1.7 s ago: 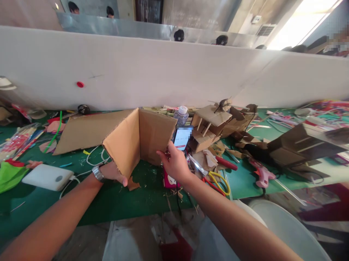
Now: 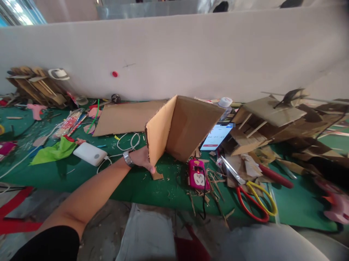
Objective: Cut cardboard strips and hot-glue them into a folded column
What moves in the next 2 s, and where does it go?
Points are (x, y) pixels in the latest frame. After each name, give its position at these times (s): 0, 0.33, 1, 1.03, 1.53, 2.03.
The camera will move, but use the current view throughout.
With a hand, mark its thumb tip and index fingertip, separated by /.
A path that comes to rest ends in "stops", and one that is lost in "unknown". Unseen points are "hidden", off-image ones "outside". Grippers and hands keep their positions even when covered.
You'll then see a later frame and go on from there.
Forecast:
wide cardboard panel: (159, 130) (159, 130) (153, 130) (152, 130) (148, 129) (150, 134)
left hand: (154, 175)/(165, 151) (154, 175)/(165, 152) (149, 172)/(163, 148) (148, 172)/(163, 149) (148, 171)/(161, 153) (148, 176)/(163, 152)

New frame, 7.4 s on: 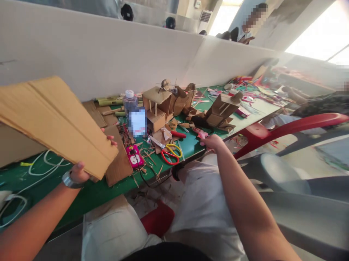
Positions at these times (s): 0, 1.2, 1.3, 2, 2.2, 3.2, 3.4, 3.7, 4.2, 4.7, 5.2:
wide cardboard panel: (59, 125) (94, 131) (95, 131) (102, 136) (102, 137) (102, 134) stops
pink hot glue gun: (202, 136) (209, 112) (210, 109) (164, 139) (152, 147) (149, 140) (143, 145) (152, 134) (209, 108) (198, 113) (165, 117)
left hand: (80, 161)/(102, 131) (73, 137)/(113, 133) (73, 137)/(113, 133) (72, 145)/(123, 141) (70, 147)/(125, 148) (74, 150)/(122, 145) (72, 148)/(122, 144) (72, 144)/(122, 141) (72, 141)/(119, 136) (75, 140)/(118, 135) (76, 139)/(115, 133)

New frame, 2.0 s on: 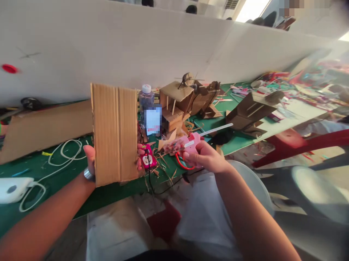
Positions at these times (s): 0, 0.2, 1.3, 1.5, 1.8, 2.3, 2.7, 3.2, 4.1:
pink hot glue gun: (187, 144) (171, 152) (168, 145) (160, 149) (172, 138) (244, 109) (229, 114) (188, 118) (187, 98)
left hand: (85, 143)/(137, 141) (83, 145)/(139, 149) (86, 148)/(136, 146) (85, 147)/(136, 145) (85, 141)/(136, 141) (85, 138)/(133, 135) (88, 137)/(131, 134) (90, 136)/(129, 131) (101, 134)/(129, 134)
right hand: (183, 154)/(191, 161) (168, 166)/(181, 167) (165, 155)/(166, 160) (156, 158)/(157, 163) (169, 144)/(167, 146) (231, 109)/(234, 110) (216, 113)/(219, 118) (184, 122)/(184, 123) (182, 98)/(182, 100)

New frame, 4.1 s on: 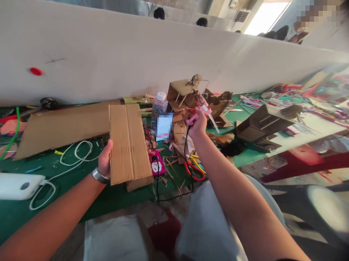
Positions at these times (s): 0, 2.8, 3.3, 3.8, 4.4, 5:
wide cardboard panel: (129, 143) (138, 190) (121, 172) (107, 158) (98, 156) (89, 157)
narrower cardboard panel: (140, 183) (140, 183) (140, 183) (140, 183) (140, 183) (135, 147)
pink hot glue gun: (201, 108) (187, 154) (179, 154) (167, 167) (152, 183) (176, 167)
left hand: (115, 139)/(140, 140) (128, 165)/(140, 157) unknown
right hand: (195, 107)/(195, 109) (167, 161)/(172, 155) (160, 161)/(165, 159) unknown

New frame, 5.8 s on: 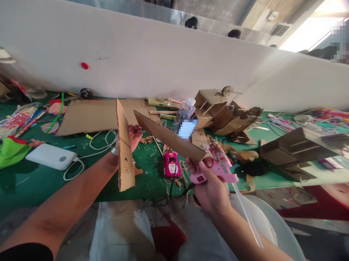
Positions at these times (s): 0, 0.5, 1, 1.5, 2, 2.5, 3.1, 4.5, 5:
wide cardboard panel: (125, 147) (124, 150) (143, 154) (143, 146) (142, 139) (137, 141) (140, 145) (140, 147) hidden
narrower cardboard panel: (170, 138) (169, 139) (165, 149) (171, 143) (167, 143) (159, 143) (166, 140) stops
pink hot glue gun: (219, 165) (219, 166) (196, 173) (208, 175) (191, 175) (181, 180) (181, 180) (176, 182) (177, 183)
left hand: (131, 124)/(130, 129) (135, 124)/(134, 130) (139, 125)/(147, 130) unknown
right hand: (200, 161)/(208, 165) (198, 164)/(207, 167) (175, 174)/(184, 178) (184, 170)/(187, 173) (180, 172)/(176, 169) (172, 178)/(166, 168) (175, 179)/(170, 172) (173, 179)/(170, 179) (173, 180)/(170, 179)

